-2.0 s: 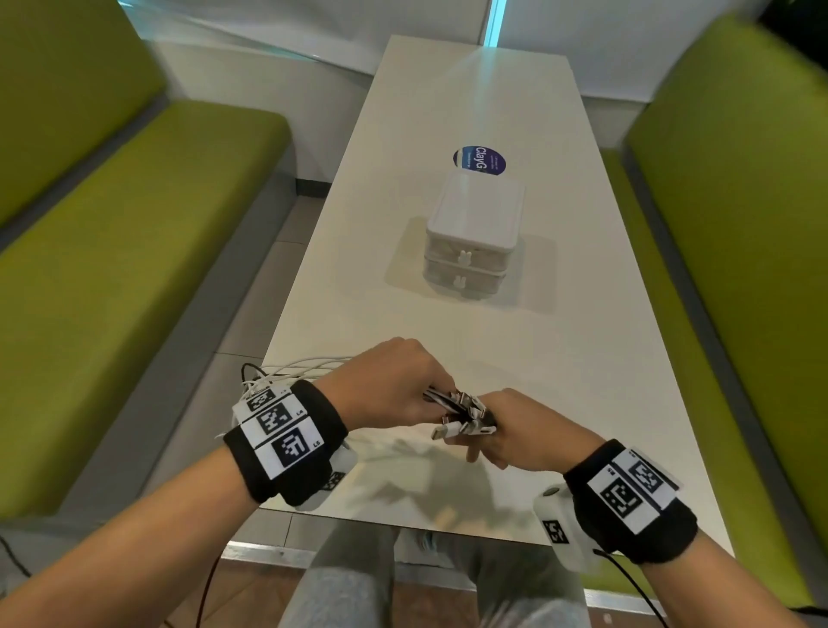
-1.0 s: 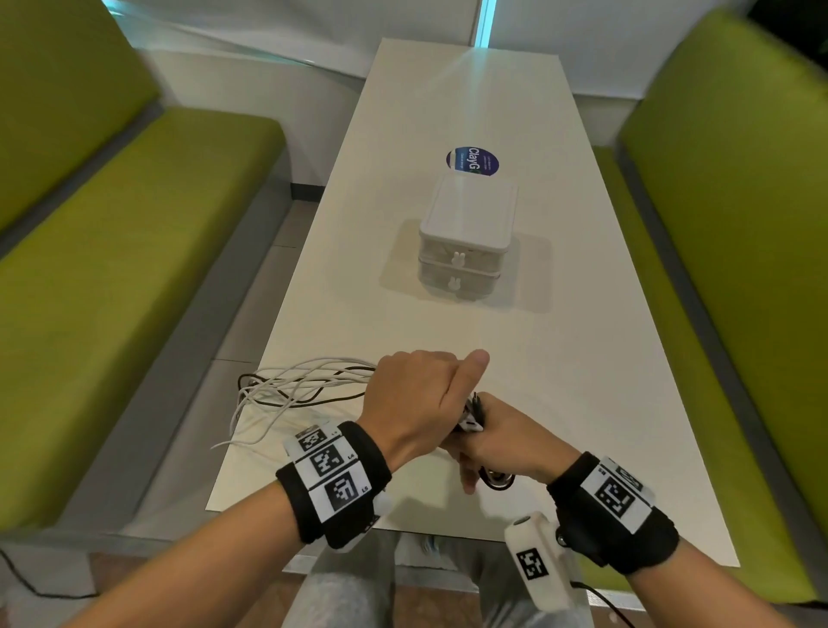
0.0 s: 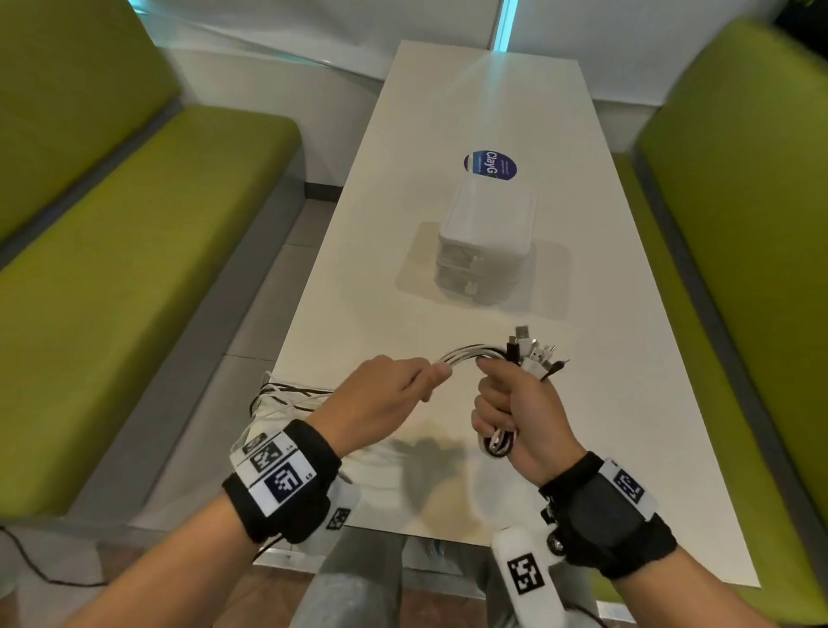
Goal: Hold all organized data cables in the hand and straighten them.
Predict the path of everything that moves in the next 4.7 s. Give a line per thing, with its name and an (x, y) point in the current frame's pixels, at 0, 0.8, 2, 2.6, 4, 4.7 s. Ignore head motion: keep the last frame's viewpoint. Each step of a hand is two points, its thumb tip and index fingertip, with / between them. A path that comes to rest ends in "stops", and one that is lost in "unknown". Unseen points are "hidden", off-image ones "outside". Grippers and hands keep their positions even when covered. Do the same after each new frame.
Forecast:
bundle of black and white data cables: (498, 360) (506, 372) (502, 401) (500, 403) (484, 388) (487, 399)
left hand: (450, 363)/(422, 403) (478, 395)/(483, 393) (511, 435)/(447, 433) (499, 430)/(451, 441) (475, 424)/(459, 423) (457, 414)/(425, 422)
right hand: (476, 366)/(508, 385) (455, 361)/(482, 378) (512, 322)/(533, 380) (517, 314)/(533, 375) (448, 359)/(453, 405) (443, 396)/(450, 421)

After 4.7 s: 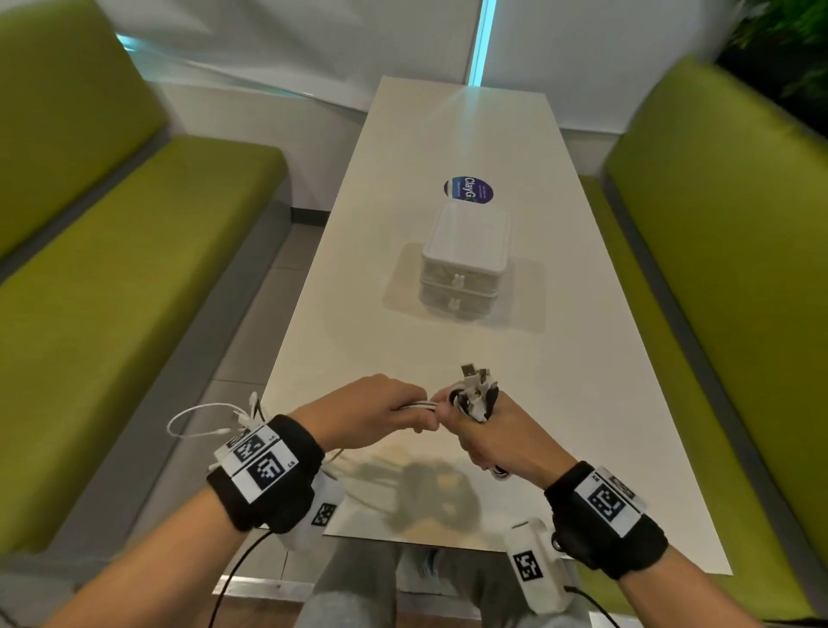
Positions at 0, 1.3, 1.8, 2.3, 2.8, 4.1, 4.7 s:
bundle of black and white data cables: (471, 404) (486, 390) (483, 402) (479, 394) (484, 409) (473, 408) (483, 408)
left hand: (444, 419)/(414, 429) (452, 394)/(433, 424) (476, 408)/(464, 412) (468, 406)/(446, 438) (442, 441)/(409, 436) (294, 396)/(287, 390) (254, 354)/(246, 359)
right hand: (430, 402)/(437, 426) (469, 359)/(468, 407) (443, 369)/(465, 394) (462, 347)/(467, 364) (468, 350)/(482, 367) (479, 354)/(496, 367) (491, 355)/(509, 367)

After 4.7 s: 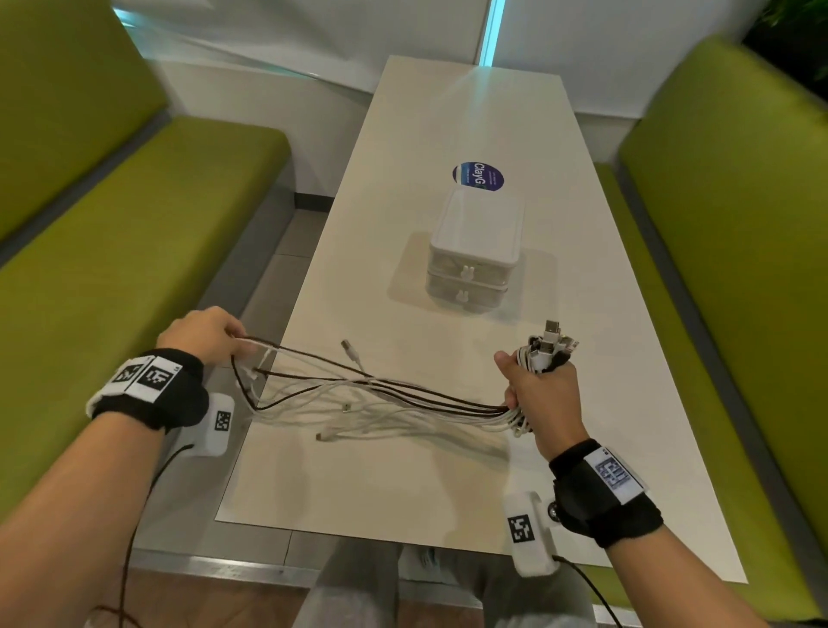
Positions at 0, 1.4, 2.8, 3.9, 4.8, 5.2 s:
bundle of black and white data cables: (492, 407) (507, 397) (477, 400) (496, 367) (483, 379) (492, 364)
left hand: (255, 346)/(246, 351) (477, 425)/(470, 418) (456, 401)/(447, 401) (445, 364)/(417, 389) (461, 397)/(449, 417) (470, 415)/(479, 397)
right hand: (502, 352)/(521, 365) (504, 340)/(508, 349) (439, 390)/(443, 401) (461, 365)/(479, 388) (438, 356)/(481, 377) (463, 358)/(477, 366)

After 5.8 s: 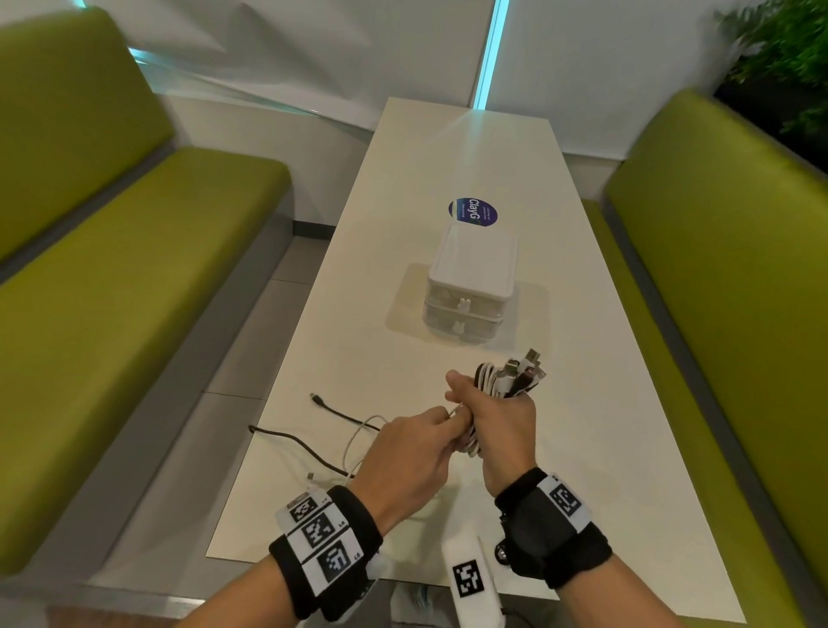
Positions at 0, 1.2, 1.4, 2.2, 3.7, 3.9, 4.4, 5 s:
bundle of black and white data cables: (494, 395) (502, 415) (507, 411) (457, 417) (480, 384) (474, 389) (464, 411) (505, 386)
left hand: (459, 436)/(476, 418) (435, 471)/(402, 474) (420, 461)/(422, 462) (441, 449)/(437, 441) (420, 367)/(438, 380) (443, 378)/(458, 398) (454, 419)/(437, 435) (348, 469)/(353, 439)
right hand: (449, 377)/(460, 387) (472, 380)/(501, 395) (478, 388)/(501, 404) (415, 417)/(424, 412) (442, 376)/(458, 379) (436, 374)/(466, 368) (428, 437)/(452, 371) (471, 377)/(487, 351)

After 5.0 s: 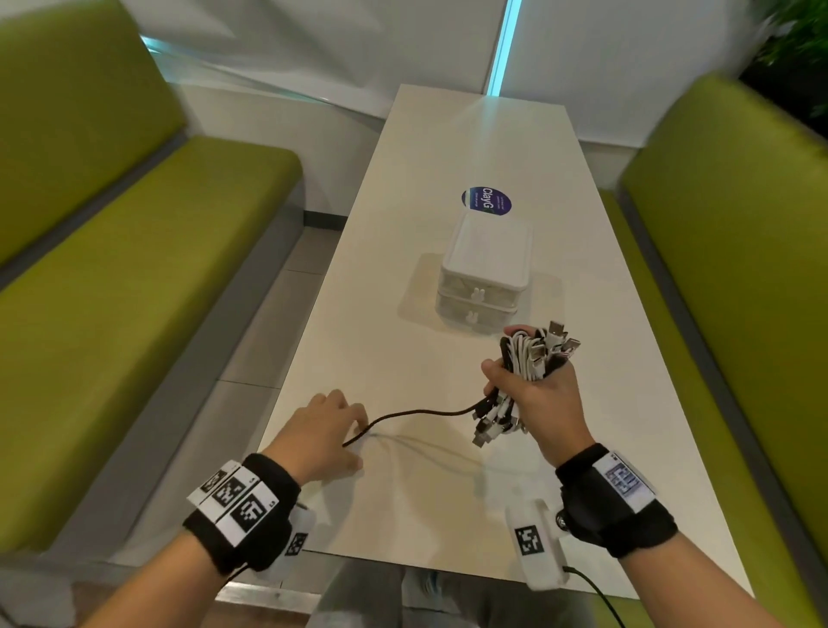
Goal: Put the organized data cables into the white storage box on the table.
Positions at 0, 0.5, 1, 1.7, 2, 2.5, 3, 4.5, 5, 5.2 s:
bundle of black and white data cables: (520, 375) (501, 390) (469, 402) (522, 398) (537, 379) (520, 351) (512, 369) (482, 432) (473, 431) (467, 442)
white storage box with drawers: (484, 269) (484, 269) (484, 269) (484, 269) (484, 269) (484, 269) (486, 288) (462, 366) stops
left hand: (362, 455)/(367, 427) (361, 412)/(367, 421) (435, 390)/(458, 368) (512, 389)/(512, 361) (539, 371)/(559, 345) (469, 314)/(430, 282) (469, 341)/(454, 304) (443, 474)/(428, 407) stops
right hand: (487, 366)/(502, 340) (475, 396)/(483, 363) (440, 411)/(455, 375) (497, 406)/(501, 370) (509, 388)/(511, 365) (497, 349)/(512, 314) (490, 372)/(491, 337) (468, 435)/(482, 392) (472, 443)/(485, 406) (475, 465)/(485, 426)

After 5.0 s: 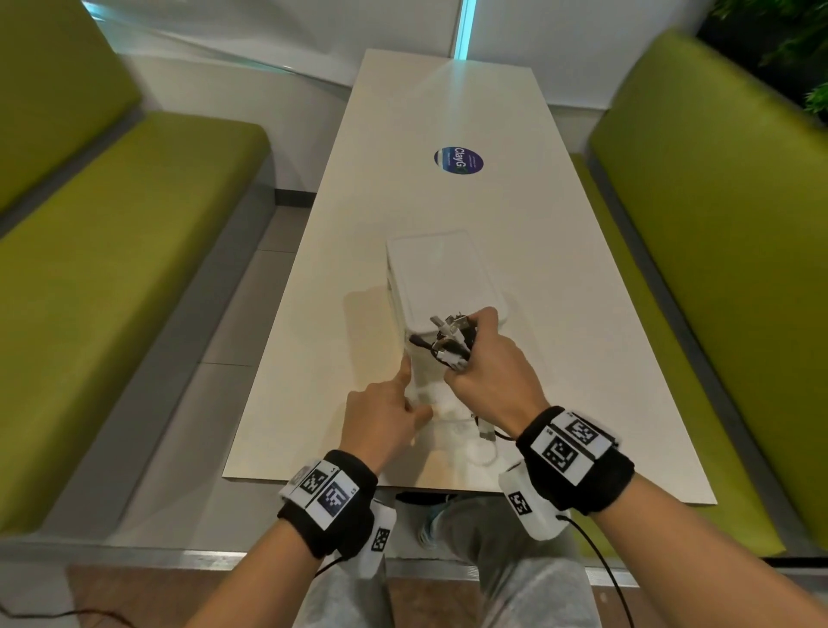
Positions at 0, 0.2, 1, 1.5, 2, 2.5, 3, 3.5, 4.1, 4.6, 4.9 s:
bundle of black and white data cables: (455, 356) (451, 371) (452, 368) (454, 376) (482, 405) (477, 400) (474, 399) (474, 393) (463, 386) (459, 381) (466, 388)
left hand: (428, 397)/(412, 346) (430, 397)/(414, 348) (425, 402)/(418, 350) (437, 384)/(459, 360) (450, 386)/(459, 358) (430, 425)/(449, 379) (448, 394)/(474, 346) (448, 394)/(469, 354) (442, 412)/(469, 352) (435, 406)/(462, 348) (431, 406)/(455, 348)
right hand: (455, 367)/(465, 332) (459, 390)/(466, 356) (462, 383)/(464, 375) (446, 385)/(456, 383) (451, 418)/(451, 405) (461, 414)/(477, 377) (463, 406)/(474, 377) (462, 424)/(466, 358) (450, 404)/(457, 337) (451, 396)/(480, 344) (441, 412)/(470, 342)

